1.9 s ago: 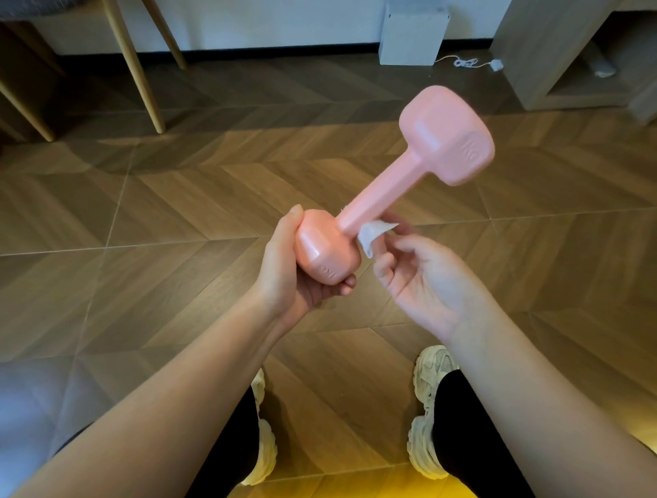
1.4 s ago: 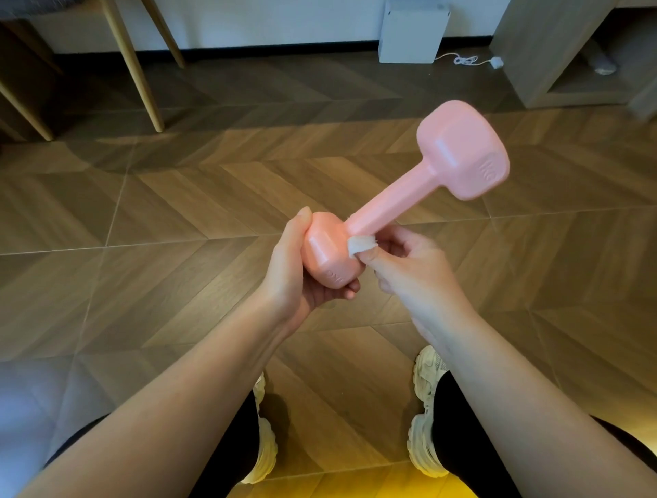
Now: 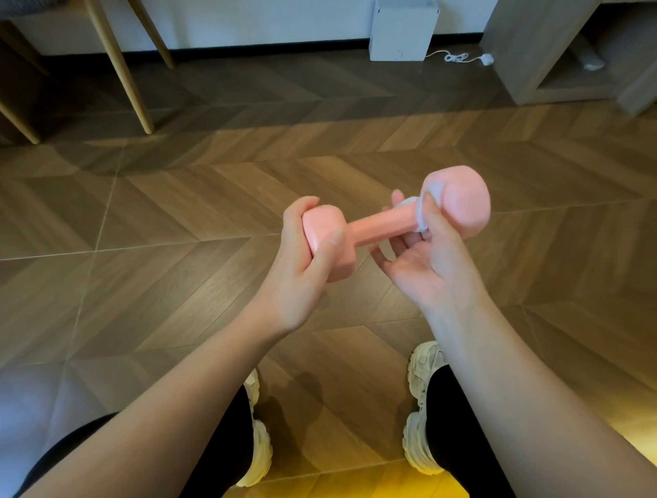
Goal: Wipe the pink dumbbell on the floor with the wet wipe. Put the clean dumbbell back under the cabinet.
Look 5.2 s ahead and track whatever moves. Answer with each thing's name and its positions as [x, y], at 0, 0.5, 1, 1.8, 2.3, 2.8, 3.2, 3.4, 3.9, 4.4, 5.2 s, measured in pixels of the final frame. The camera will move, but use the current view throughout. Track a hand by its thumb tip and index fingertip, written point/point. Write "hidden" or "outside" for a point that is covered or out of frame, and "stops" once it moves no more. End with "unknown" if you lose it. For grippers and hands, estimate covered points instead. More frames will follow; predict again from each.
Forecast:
pink dumbbell: [388, 224] [399, 221] [392, 215] [403, 221] [409, 229] [383, 217] [344, 259] [323, 285] [329, 281] [330, 271] [355, 266]
pink dumbbell: hidden hidden hidden hidden hidden hidden [289, 301] [289, 301] [289, 301] [289, 301] [313, 251]
white wet wipe: [422, 209] [382, 211] [397, 199] [432, 206] [437, 213] [355, 230] [339, 282] [321, 312] [353, 310] hidden hidden
left hand: [338, 232]/[318, 201] [351, 235]/[326, 203] [313, 222]/[358, 253] [352, 245]/[333, 218] [343, 219]/[354, 249] [321, 230]/[333, 246] [326, 222]/[341, 251] [329, 247]/[338, 261] [331, 240]/[340, 250] [329, 239]/[336, 249] [315, 259]/[306, 261]
right hand: [419, 191]/[404, 193] [369, 212]/[362, 215] [389, 192]/[382, 188] [426, 178]/[422, 177] [429, 186]/[425, 185] [337, 224]/[330, 236] [317, 284]/[307, 290] [302, 312]/[301, 325] [331, 335]/[331, 325] [328, 276]/[327, 292] [352, 270]/[351, 273]

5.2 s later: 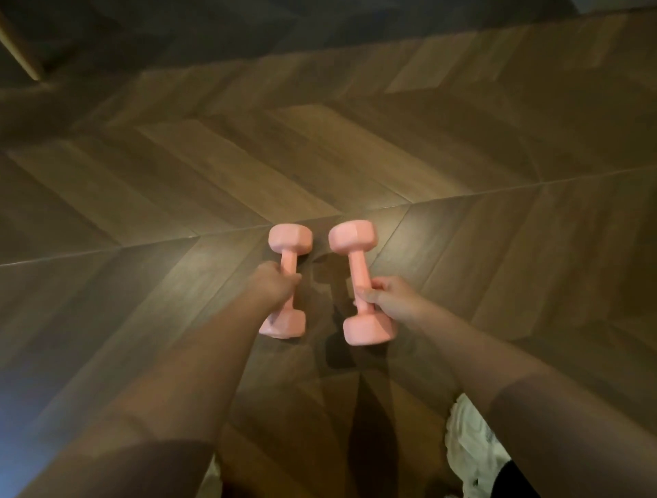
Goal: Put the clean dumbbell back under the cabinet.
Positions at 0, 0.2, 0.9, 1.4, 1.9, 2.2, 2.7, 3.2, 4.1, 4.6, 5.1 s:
pink dumbbell: [360, 281] [364, 286] [372, 259] outside outside outside outside outside outside outside outside
pink dumbbell: [287, 280] [288, 279] [301, 253] outside hidden outside outside outside outside outside outside
left hand: [298, 272]/[285, 272] [295, 276]/[284, 279] [305, 249]/[304, 261] [525, 18]/[510, 23] outside outside outside outside outside [550, 15]/outside [558, 9]/outside
right hand: [356, 289]/[355, 291] [360, 293]/[358, 297] [366, 257]/[364, 263] outside outside outside outside outside outside [581, 3]/outside outside

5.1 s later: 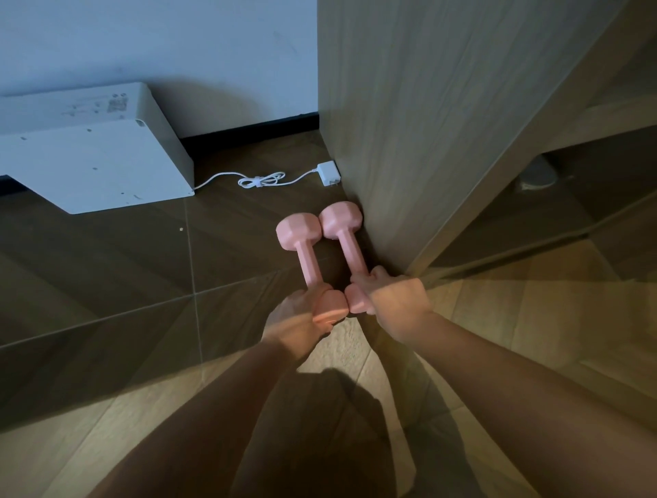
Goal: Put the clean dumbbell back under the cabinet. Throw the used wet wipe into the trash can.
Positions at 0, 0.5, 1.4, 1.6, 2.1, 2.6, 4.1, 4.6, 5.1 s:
left hand: [330, 324]/[332, 287] [331, 328]/[329, 284] [314, 335]/[322, 288] [323, 353]/[319, 308] unknown
right hand: [378, 299]/[360, 274] [374, 296]/[356, 263] [398, 332]/[388, 292] [442, 311]/[443, 284] unknown

